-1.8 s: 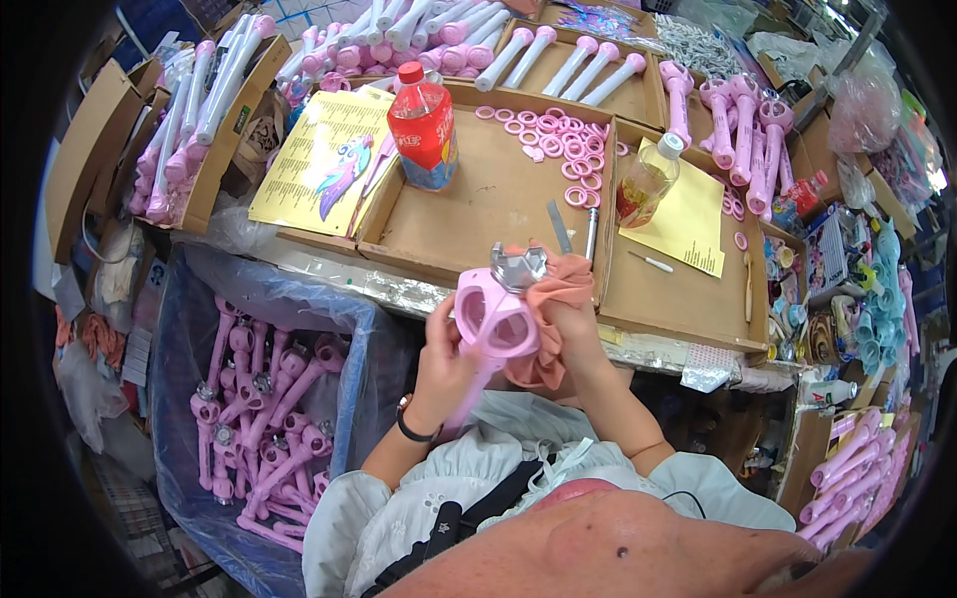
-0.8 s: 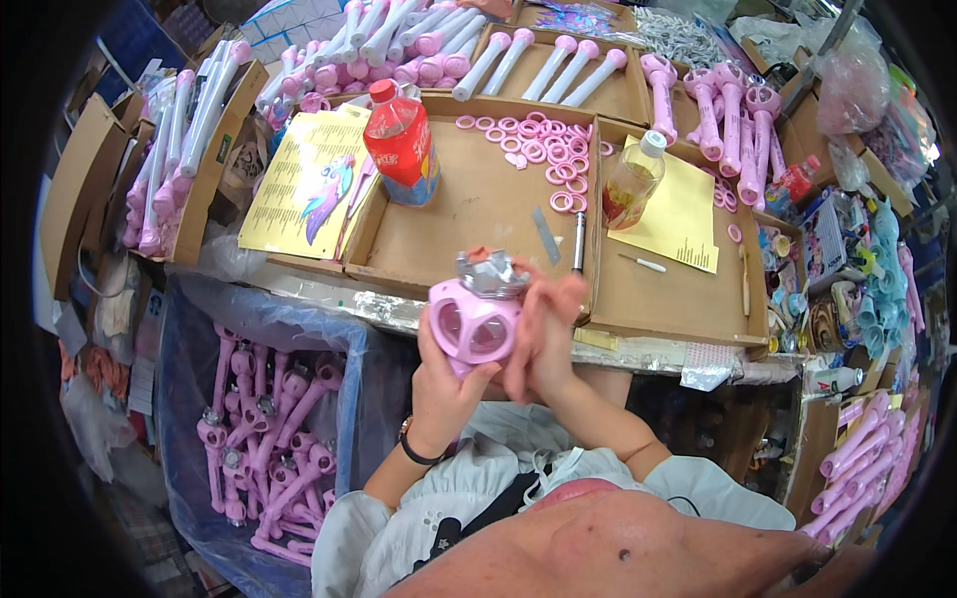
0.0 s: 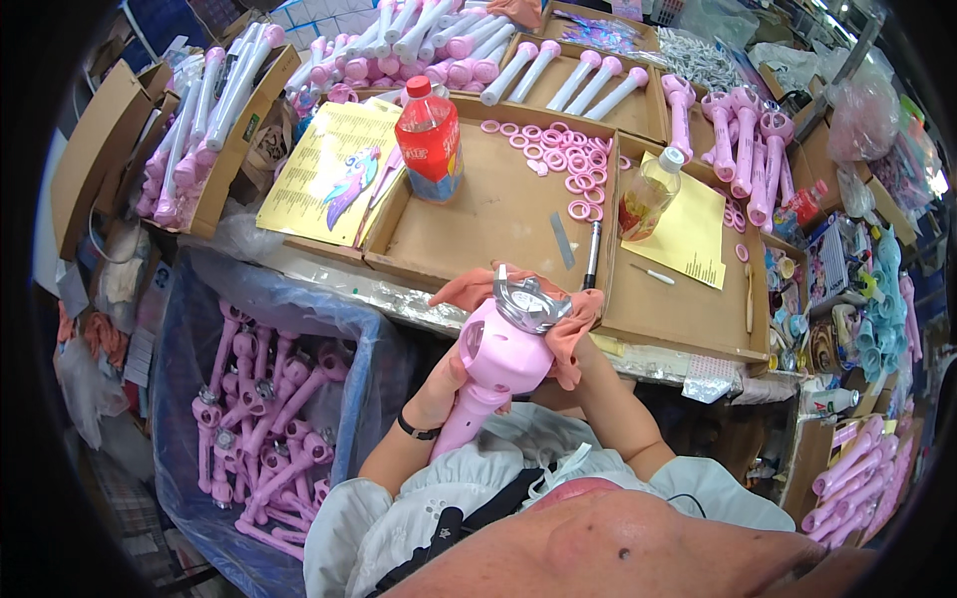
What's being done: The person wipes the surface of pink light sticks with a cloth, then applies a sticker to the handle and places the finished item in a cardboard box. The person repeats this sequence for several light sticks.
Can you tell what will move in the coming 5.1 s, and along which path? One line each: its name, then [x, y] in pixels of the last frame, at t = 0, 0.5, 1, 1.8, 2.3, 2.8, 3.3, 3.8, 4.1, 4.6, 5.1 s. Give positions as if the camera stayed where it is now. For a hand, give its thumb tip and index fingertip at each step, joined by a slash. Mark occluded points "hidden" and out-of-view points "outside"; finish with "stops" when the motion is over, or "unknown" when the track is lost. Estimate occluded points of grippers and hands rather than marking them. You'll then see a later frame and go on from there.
pink light stick with silver crown: [487, 381] [488, 378] [489, 380] [398, 324] [392, 314] [370, 316] [384, 319] [389, 320] [437, 304] [454, 332] [502, 331]
orange cloth: [553, 317] [568, 332] [568, 332] [506, 232] stops
small metal blade: hidden hidden hidden hidden hidden hidden hidden hidden hidden [593, 340] [624, 303]
left hand: [449, 366]/[507, 335] [446, 365]/[502, 328] [451, 370]/[485, 311] [341, 318]/[406, 282] [322, 301]/[380, 260] [282, 320]/[329, 264] [295, 318]/[348, 262] [299, 326]/[353, 260] [351, 313]/[404, 254] [368, 323]/[442, 281] [426, 306]/[503, 284]
right hand: [501, 268]/[451, 304] [534, 345]/[526, 349] [522, 321]/[517, 320] [507, 333]/[510, 306] [483, 403]/[479, 390] [500, 411]/[506, 363] [514, 419]/[520, 372] [516, 427]/[523, 382] [573, 387]/[589, 349] [590, 373]/[594, 344] [634, 320]/[635, 307]

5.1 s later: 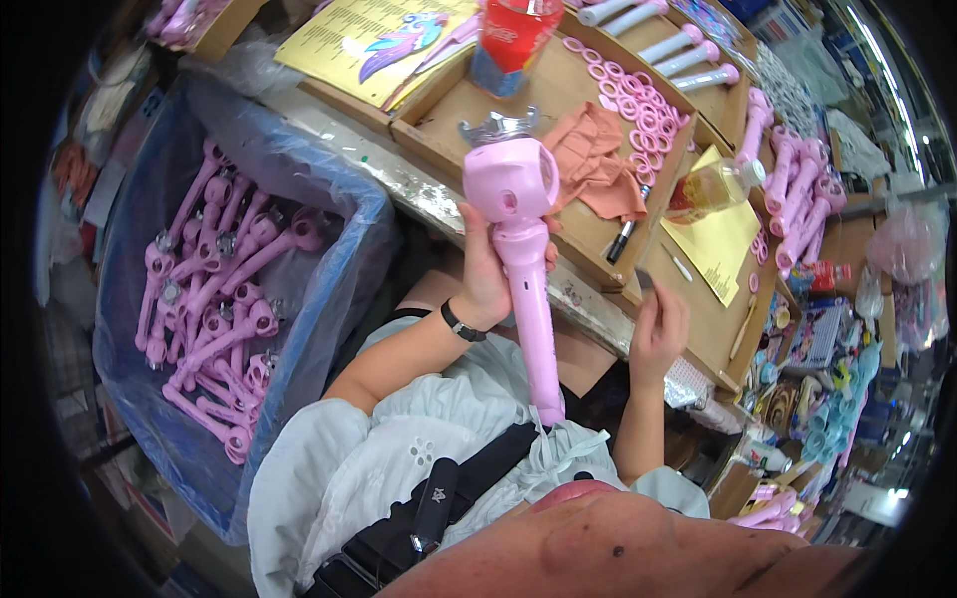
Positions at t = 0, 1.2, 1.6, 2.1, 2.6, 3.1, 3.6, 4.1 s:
small metal blade: [644, 280] [545, 210] [580, 211] [575, 235] [546, 214] [539, 214] [634, 230] [600, 304]
left hand: [449, 203]/[541, 210] [472, 211]/[548, 206] [472, 216]/[553, 216] [465, 215]/[552, 219] [461, 213]/[549, 213] [460, 214]/[545, 212] [463, 217]/[553, 222] [455, 223]/[550, 223]
right hand: [647, 301]/[654, 288] [566, 225]/[573, 220] [571, 220]/[584, 215] [574, 220]/[585, 214] [563, 220]/[574, 214] [566, 218]/[576, 212] [625, 244]/[636, 243] [610, 318]/[614, 315]

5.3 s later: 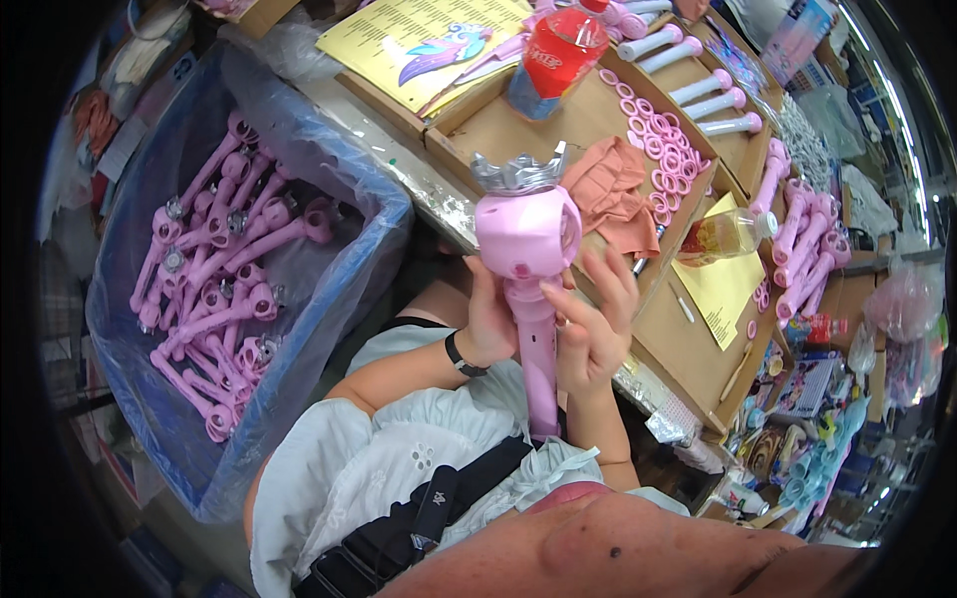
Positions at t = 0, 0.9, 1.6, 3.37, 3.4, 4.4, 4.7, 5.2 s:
pink light stick with silver crown: [532, 299] [523, 253] [547, 252] [527, 246] [527, 246] [524, 234] stops
left hand: [450, 247]/[543, 227] [472, 202]/[538, 209] [556, 274]/[559, 237] [497, 199]/[516, 185] [500, 202]/[514, 185] [540, 256]/[537, 231] [543, 260]/[537, 232] [545, 271]/[543, 236]
right hand: [541, 324]/[552, 259] [539, 395]/[495, 366] [526, 370]/[502, 351] [497, 355]/[516, 334] [499, 353]/[519, 331] [469, 346]/[485, 314] stops

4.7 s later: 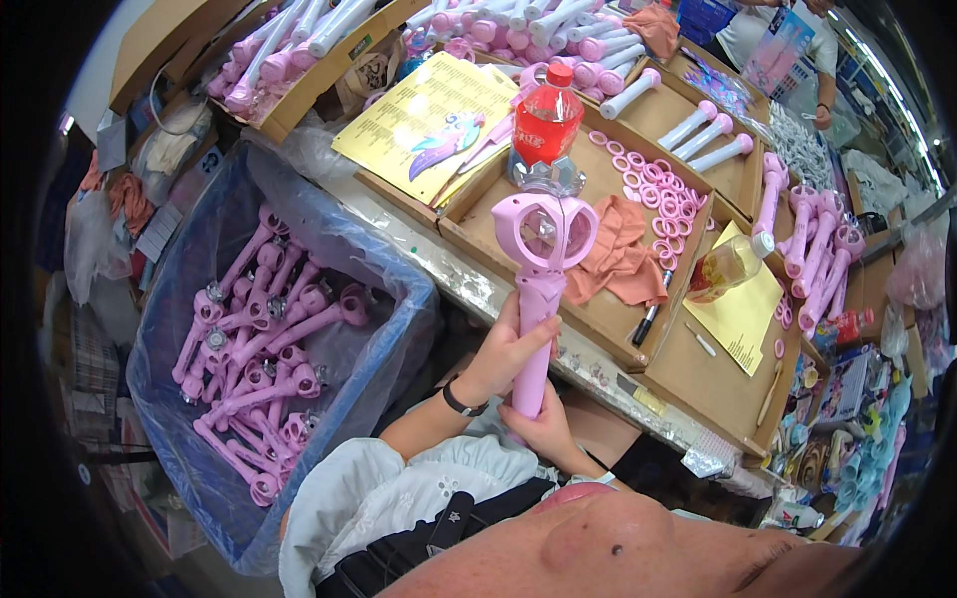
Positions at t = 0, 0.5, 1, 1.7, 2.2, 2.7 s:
pink light stick with silver crown: [538, 299] [542, 302] [542, 304] [536, 301] [511, 300] [559, 289]
left hand: [554, 322]/[547, 298] [556, 332]/[551, 301] [554, 332]/[550, 299] [545, 328]/[546, 299] [453, 267]/[521, 247] [530, 337]/[567, 308]

